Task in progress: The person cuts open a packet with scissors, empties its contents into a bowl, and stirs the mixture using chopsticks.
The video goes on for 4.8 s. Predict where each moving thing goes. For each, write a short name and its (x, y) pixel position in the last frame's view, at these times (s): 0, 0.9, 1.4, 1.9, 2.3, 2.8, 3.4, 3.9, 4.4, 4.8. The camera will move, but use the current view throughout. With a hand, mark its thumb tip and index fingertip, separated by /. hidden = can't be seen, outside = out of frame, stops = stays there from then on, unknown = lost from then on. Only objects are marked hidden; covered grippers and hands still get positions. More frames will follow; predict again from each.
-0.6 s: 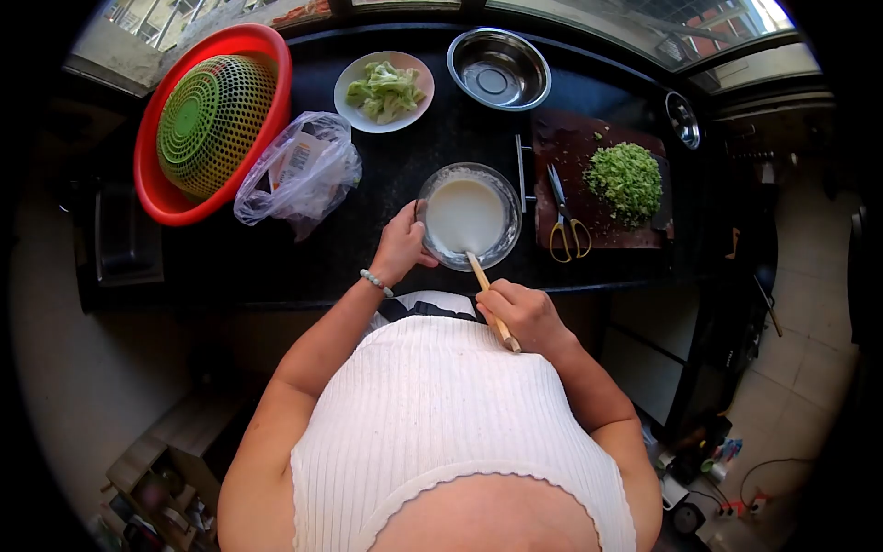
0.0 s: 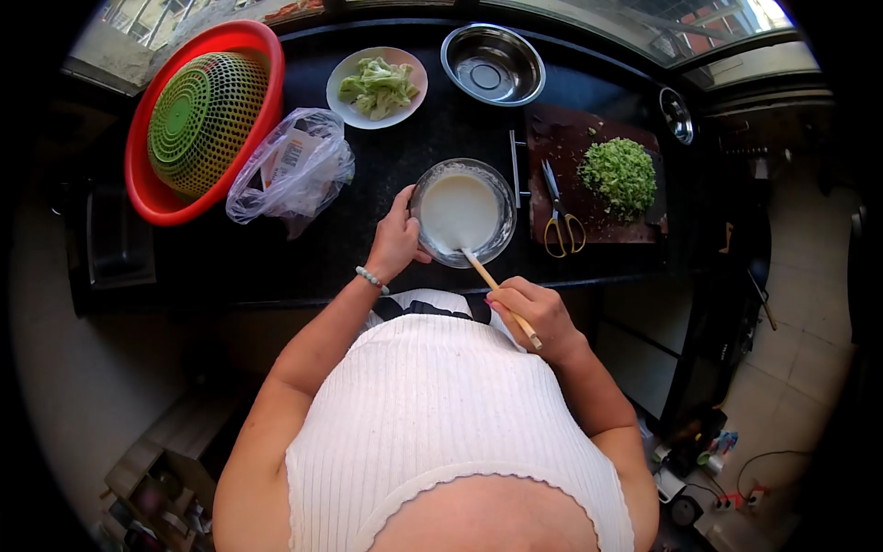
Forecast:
pair of wooden chopsticks: (498, 295) (534, 192) (539, 180) (426, 193) (495, 240) (514, 253) (511, 237) (506, 240) (505, 250) (524, 227)
glass bowl of white batter: (462, 213) (453, 227) (455, 229) (456, 230) (456, 227) (462, 221) stops
left hand: (413, 220)/(417, 190) (411, 194)/(432, 172) (402, 223)/(420, 187) (409, 202)/(424, 174) (411, 239)/(414, 202) (417, 249)/(417, 209) stops
right hand: (495, 305)/(498, 299) (535, 188)/(529, 193) (546, 150)/(540, 166) (419, 183)/(427, 186) (499, 222)/(497, 226) (520, 236)/(510, 238) (520, 238)/(509, 236) (518, 237)/(507, 239) (524, 234)/(512, 233) (532, 227)/(520, 227)

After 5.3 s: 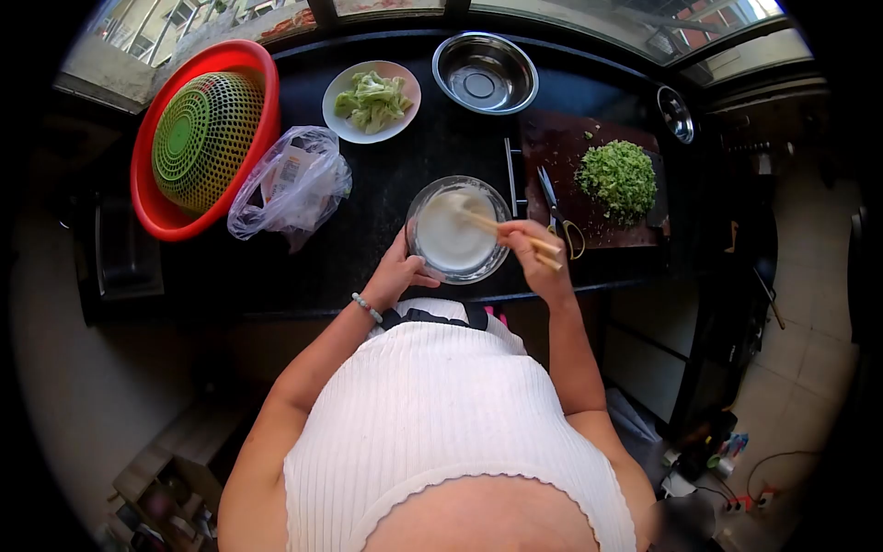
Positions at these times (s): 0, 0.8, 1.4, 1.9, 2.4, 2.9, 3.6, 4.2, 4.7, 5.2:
pair of wooden chopsticks: (509, 233) (504, 252) (528, 216) (517, 211) (504, 219) (516, 222) (541, 234) (550, 253) (547, 246) (508, 246)
left hand: (423, 264)/(417, 220) (423, 264)/(417, 219) (424, 262)/(417, 219) (424, 262)/(417, 219) (428, 267)/(419, 220) (419, 259)/(424, 243) (426, 264)/(428, 223) stops
right hand: (517, 237)/(506, 238) (520, 231)/(509, 235) (517, 213)/(506, 215) (508, 210)/(501, 216) (490, 225)/(486, 224) (499, 223)/(496, 228) (532, 228)/(522, 231) (584, 243)/(566, 242) (592, 237)/(571, 237) (527, 232)/(515, 236)

